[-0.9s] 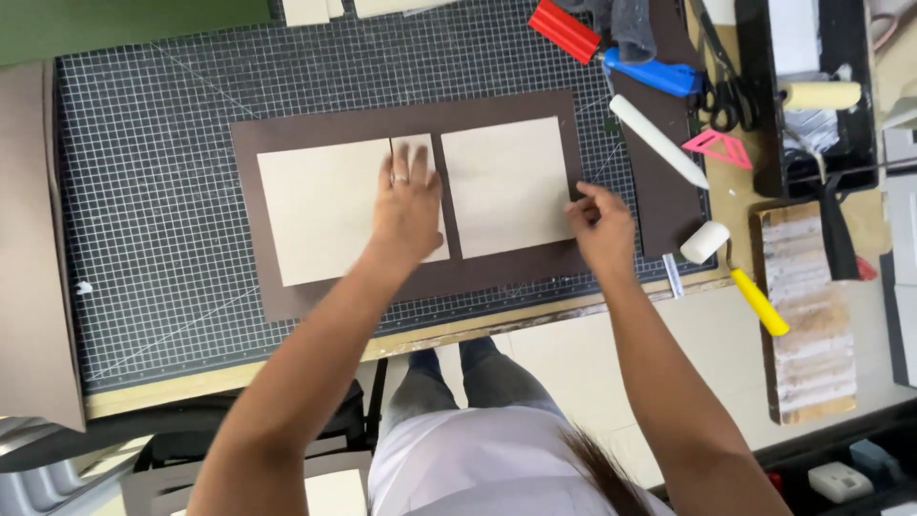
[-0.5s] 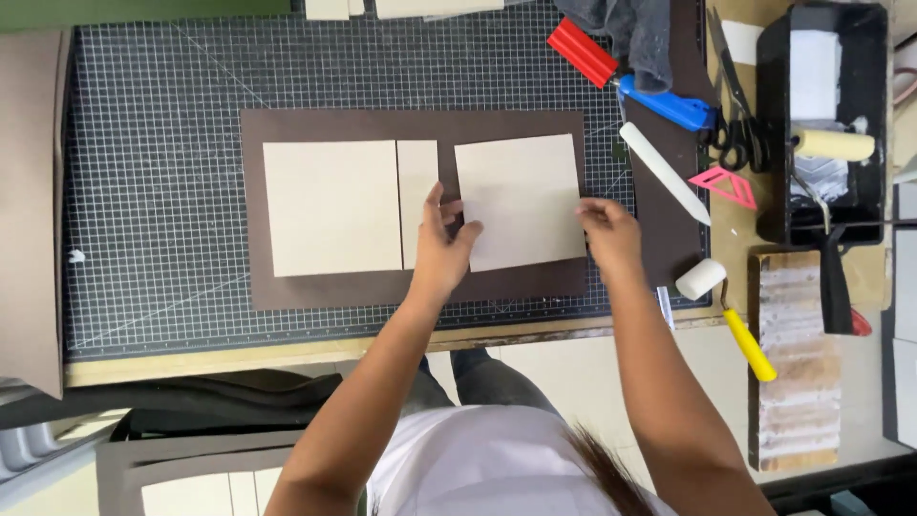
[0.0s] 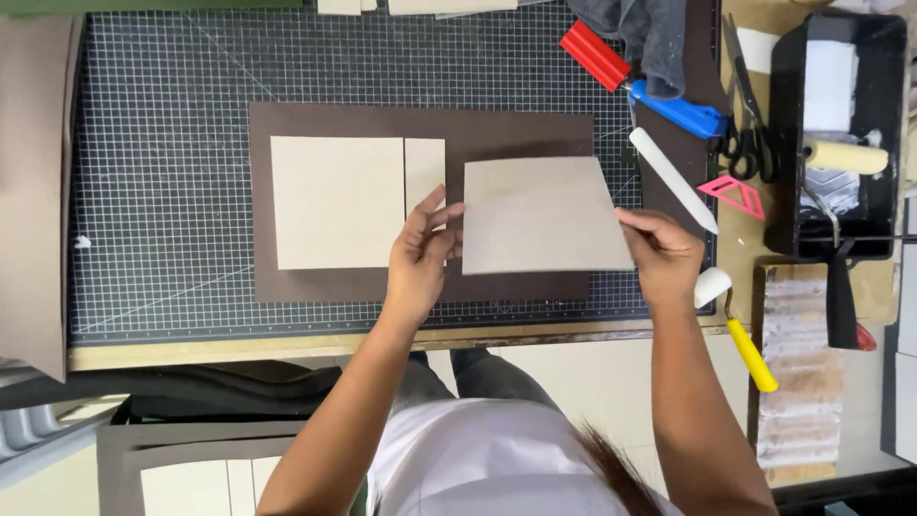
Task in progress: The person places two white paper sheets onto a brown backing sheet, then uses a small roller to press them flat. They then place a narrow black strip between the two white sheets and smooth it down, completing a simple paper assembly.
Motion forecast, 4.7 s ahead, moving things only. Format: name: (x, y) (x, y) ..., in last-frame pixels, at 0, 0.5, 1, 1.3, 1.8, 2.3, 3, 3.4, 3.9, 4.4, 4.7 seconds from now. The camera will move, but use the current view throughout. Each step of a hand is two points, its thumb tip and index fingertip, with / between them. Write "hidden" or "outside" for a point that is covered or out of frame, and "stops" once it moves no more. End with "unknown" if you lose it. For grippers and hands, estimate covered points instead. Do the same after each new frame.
cream square paper sheet: (542, 215) (534, 186) (508, 201) stops
left hand: (442, 235)/(440, 194) (449, 235)/(446, 193) (448, 230)/(443, 195) (448, 229)/(447, 197) (448, 226)/(447, 193) (446, 222)/(450, 193) (444, 220)/(452, 193) (440, 220)/(450, 191) (446, 223)/(452, 191) (438, 186)/(443, 151) (448, 160)/(452, 135)
right hand: (619, 226)/(620, 213) (608, 189)/(614, 179) (563, 211)/(569, 188) stops

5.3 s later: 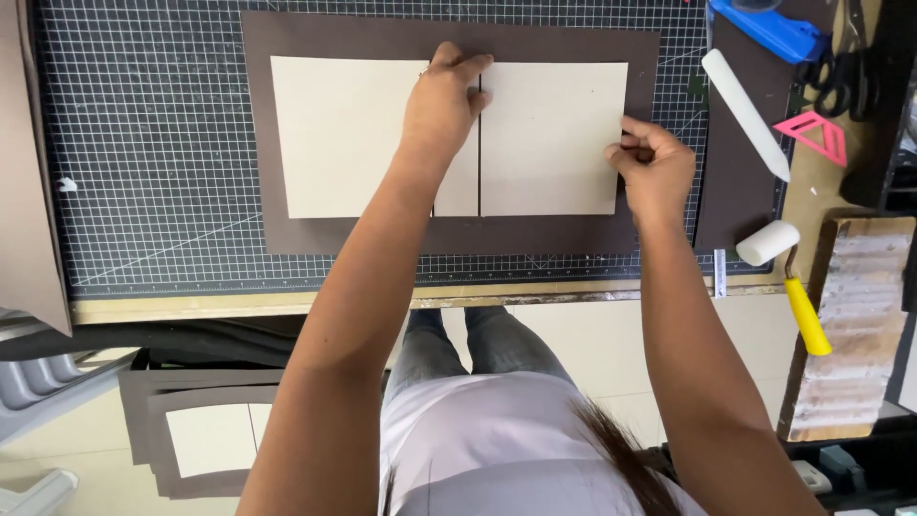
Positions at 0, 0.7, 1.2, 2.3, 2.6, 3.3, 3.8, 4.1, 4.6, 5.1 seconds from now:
left hand: (478, 96)/(484, 59) (477, 97)/(479, 46) (478, 181)/(478, 124) (479, 191)/(480, 124) (478, 191)/(480, 124) (486, 193)/(483, 121) (483, 195)/(489, 107) (484, 195)/(490, 105) (486, 212)/(492, 100) (491, 220)/(496, 105)
right hand: (608, 149)/(622, 120) (608, 149)/(621, 120) (603, 188)/(627, 158) (584, 223)/(623, 178) (584, 223)/(623, 178) (581, 216)/(623, 179) (579, 216)/(617, 180) (600, 205)/(621, 176) (586, 210)/(605, 93) (597, 221)/(608, 88)

